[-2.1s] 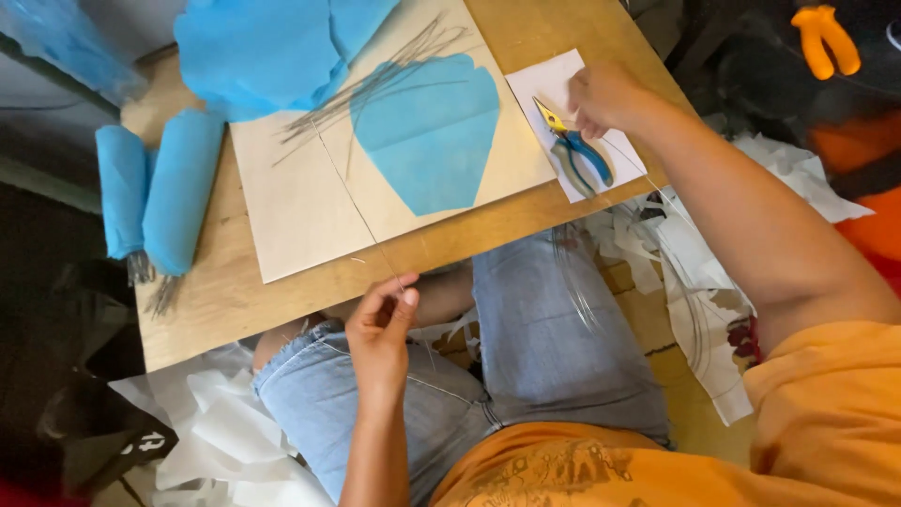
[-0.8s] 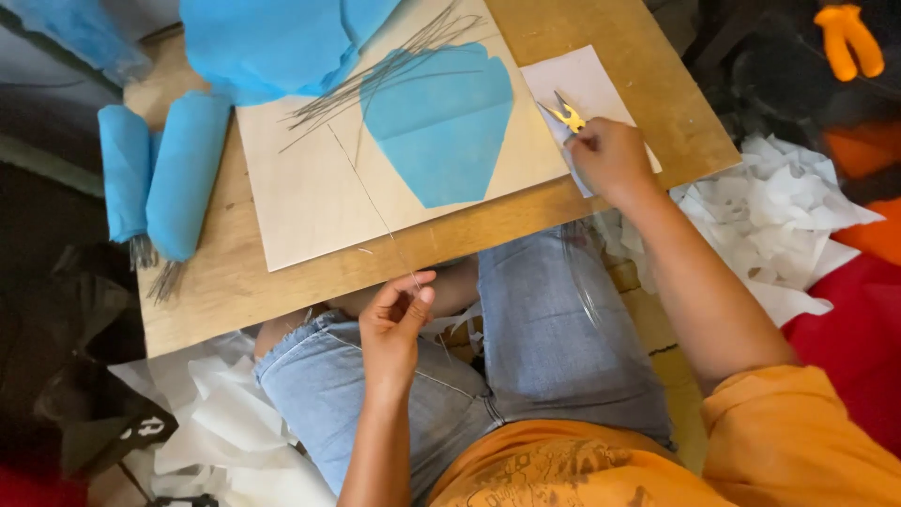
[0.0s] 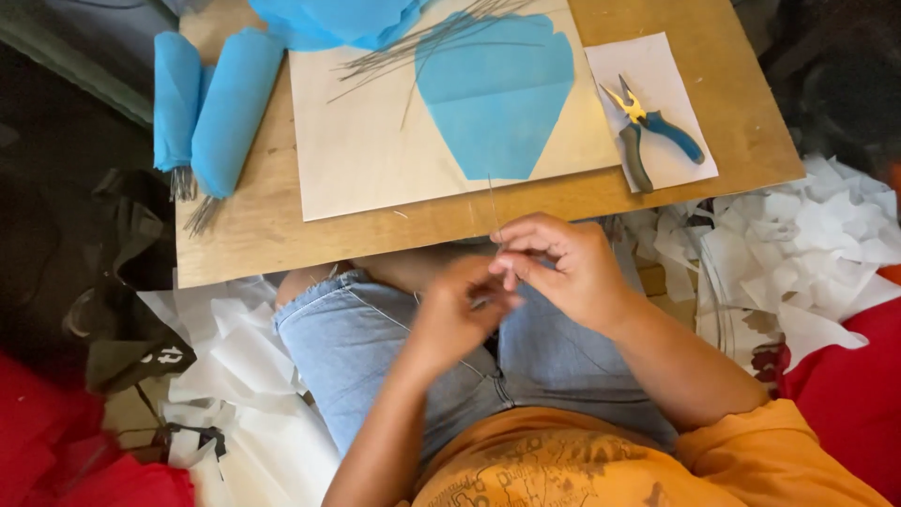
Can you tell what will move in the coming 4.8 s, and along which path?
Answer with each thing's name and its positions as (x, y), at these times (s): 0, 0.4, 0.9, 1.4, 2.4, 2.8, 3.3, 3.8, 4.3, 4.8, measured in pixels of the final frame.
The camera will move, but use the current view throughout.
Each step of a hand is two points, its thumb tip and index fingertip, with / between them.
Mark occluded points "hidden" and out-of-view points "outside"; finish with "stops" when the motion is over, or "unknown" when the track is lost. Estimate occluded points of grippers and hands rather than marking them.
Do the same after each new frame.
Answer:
thin cut length of wire: (493, 225) (473, 262) (472, 271) (462, 267) (468, 259) (459, 262) (464, 270) stops
long coiled thin wire: (504, 275) (480, 282) (478, 285) (471, 282) (478, 249) (472, 277) (474, 283) stops
left hand: (515, 303)/(515, 273) (453, 239)/(450, 215) (463, 254)/(458, 234) (447, 241)/(439, 226) (455, 244)/(444, 229) (464, 250)/(454, 241) (448, 243)/(447, 228) (452, 247)/(449, 233) stops
right hand: (500, 263)/(496, 239) (488, 290)/(475, 273) (486, 290)/(474, 278) (483, 300)/(475, 287) (490, 273)/(484, 266) (478, 280)/(469, 278) (490, 290)/(478, 287) (487, 291)/(475, 290) stops

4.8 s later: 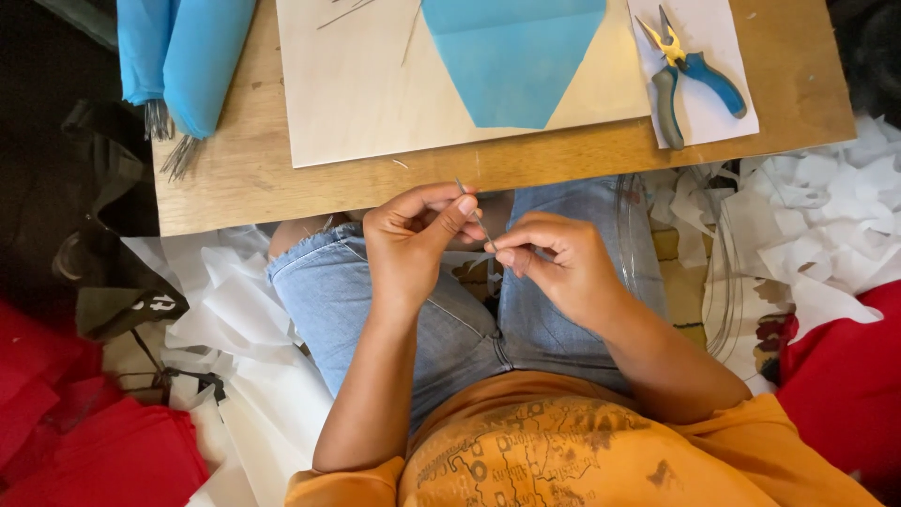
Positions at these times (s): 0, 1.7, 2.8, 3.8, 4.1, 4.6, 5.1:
thin cut length of wire: (483, 231) (483, 234) (481, 227) (494, 196) (491, 197) (473, 187) (474, 184)
long coiled thin wire: (491, 246) (493, 252) (495, 257) (510, 238) (508, 236) (506, 248) (502, 248)
left hand: (468, 199)/(466, 187) (467, 198)/(464, 187) (468, 197)/(464, 190) (518, 249)/(511, 242) (515, 244)/(508, 237) (495, 223)/(489, 221) (494, 219)/(490, 214)
right hand: (500, 251)/(489, 249) (501, 269)/(496, 256) (493, 245)/(486, 242) (501, 213)/(495, 203) (500, 207)/(492, 189) (515, 260)/(509, 250) (511, 260)/(504, 247)

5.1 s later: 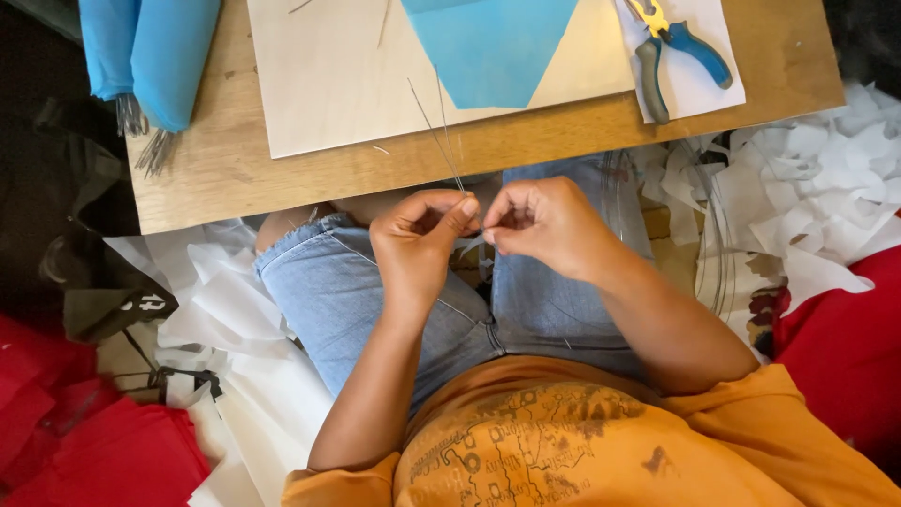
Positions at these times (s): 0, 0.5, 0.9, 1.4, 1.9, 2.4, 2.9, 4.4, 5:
thin cut length of wire: (450, 166) (467, 161) (436, 158) (429, 151) (430, 149) (435, 156) (470, 168) (412, 171) (408, 186)
long coiled thin wire: (483, 232) (504, 237) (491, 228) (494, 229) (496, 232) (488, 229) (494, 233) (520, 236) (521, 231)
left hand: (473, 203)/(468, 197) (514, 240)/(510, 229) (482, 218)/(476, 207) (479, 212)/(474, 203) (476, 205)/(471, 199) (476, 207)/(469, 200) (487, 226)/(477, 204) (485, 220)/(481, 218) (487, 220)/(481, 219)
right hand: (494, 244)/(486, 231) (498, 213)/(486, 194) (510, 231)/(509, 212) (511, 250)/(504, 238) (508, 250)/(505, 241) (500, 251)/(497, 236) (502, 238)/(497, 228) (530, 228)/(535, 236) (531, 224)/(537, 237)

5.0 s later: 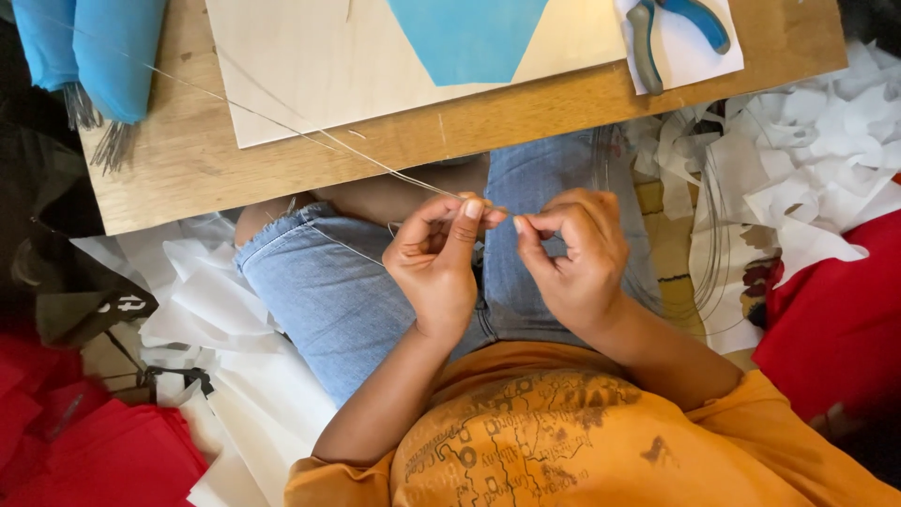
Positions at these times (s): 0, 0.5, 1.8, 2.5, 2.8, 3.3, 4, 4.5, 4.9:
blue and yellow needle-nose pliers: (659, 7) (659, 7) (659, 7) (659, 7) (659, 7) (659, 7) (659, 7) (647, 4) (660, 105)
thin cut length of wire: (387, 170) (380, 168) (404, 157) (386, 269) (496, 291) (515, 307) (512, 288) (514, 288) (510, 246)
long coiled thin wire: (511, 215) (526, 222) (505, 226) (511, 286) (540, 288) (551, 289) (607, 250) (604, 245) (602, 198)
left hand: (474, 205)/(468, 203) (454, 201)/(447, 197) (471, 205)/(464, 201) (507, 298)/(501, 286) (513, 300)/(522, 306) (529, 307)/(546, 306) (531, 286)/(550, 297) (528, 281)/(547, 290) (528, 235)/(547, 246)
right hand: (521, 207)/(528, 221) (517, 217)/(535, 207) (511, 232)/(508, 237) (535, 286)/(533, 289) (569, 296)/(550, 287) (603, 269)/(578, 278) (653, 75)/(681, 62) (658, 56)/(681, 59) unknown

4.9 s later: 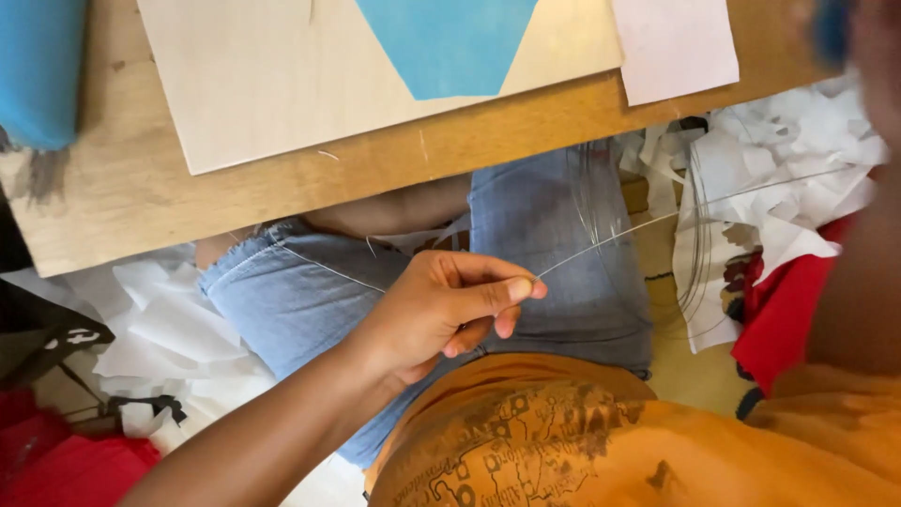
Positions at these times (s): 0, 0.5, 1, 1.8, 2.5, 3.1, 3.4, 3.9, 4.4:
blue and yellow needle-nose pliers: (684, 148) (703, 318) (654, 327) (644, 324) (636, 322) (623, 308) (609, 289) (588, 311) (516, 342)
thin cut length of wire: (500, 296) (596, 283) (590, 312) (602, 328) (592, 318) (575, 306) (394, 340) (441, 50) (441, 10)
long coiled thin wire: (605, 242) (683, 241) (669, 265) (705, 289) (694, 276) (661, 249) (631, 220) (635, 255) (626, 268)
left hand: (522, 286)/(541, 292) (609, 278)/(620, 287) (608, 298)/(622, 301) (617, 324)/(631, 332) (606, 319)/(623, 323) (585, 294)/(604, 296) (558, 285)/(558, 300) (544, 139)/(533, 150) (590, 287)/(587, 257)

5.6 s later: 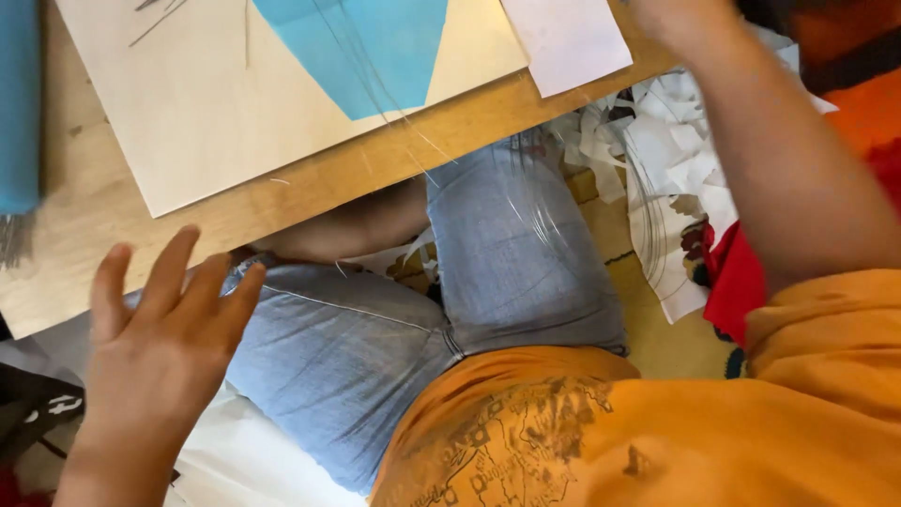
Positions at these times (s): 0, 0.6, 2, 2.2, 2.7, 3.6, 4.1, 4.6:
blue and yellow needle-nose pliers: hidden (559, 2) outside stops
long coiled thin wire: hidden hidden (333, 260) (328, 253) (347, 260) (358, 258) (365, 250) (344, 245)
left hand: (221, 299)/(246, 271) (361, 382)/(393, 352) (248, 212)/(242, 151) (251, 211)/(226, 163) (250, 180)/(263, 149) (302, 216)/(279, 160) (332, 224)/(307, 186) (254, 204)/(219, 179)
right hand: outside (560, 29)/(579, 10) (443, 312)/(440, 322) (444, 315)/(441, 325) (423, 307)/(416, 320) (432, 307)/(428, 318) (431, 287)/(422, 292) (439, 282)/(429, 286)

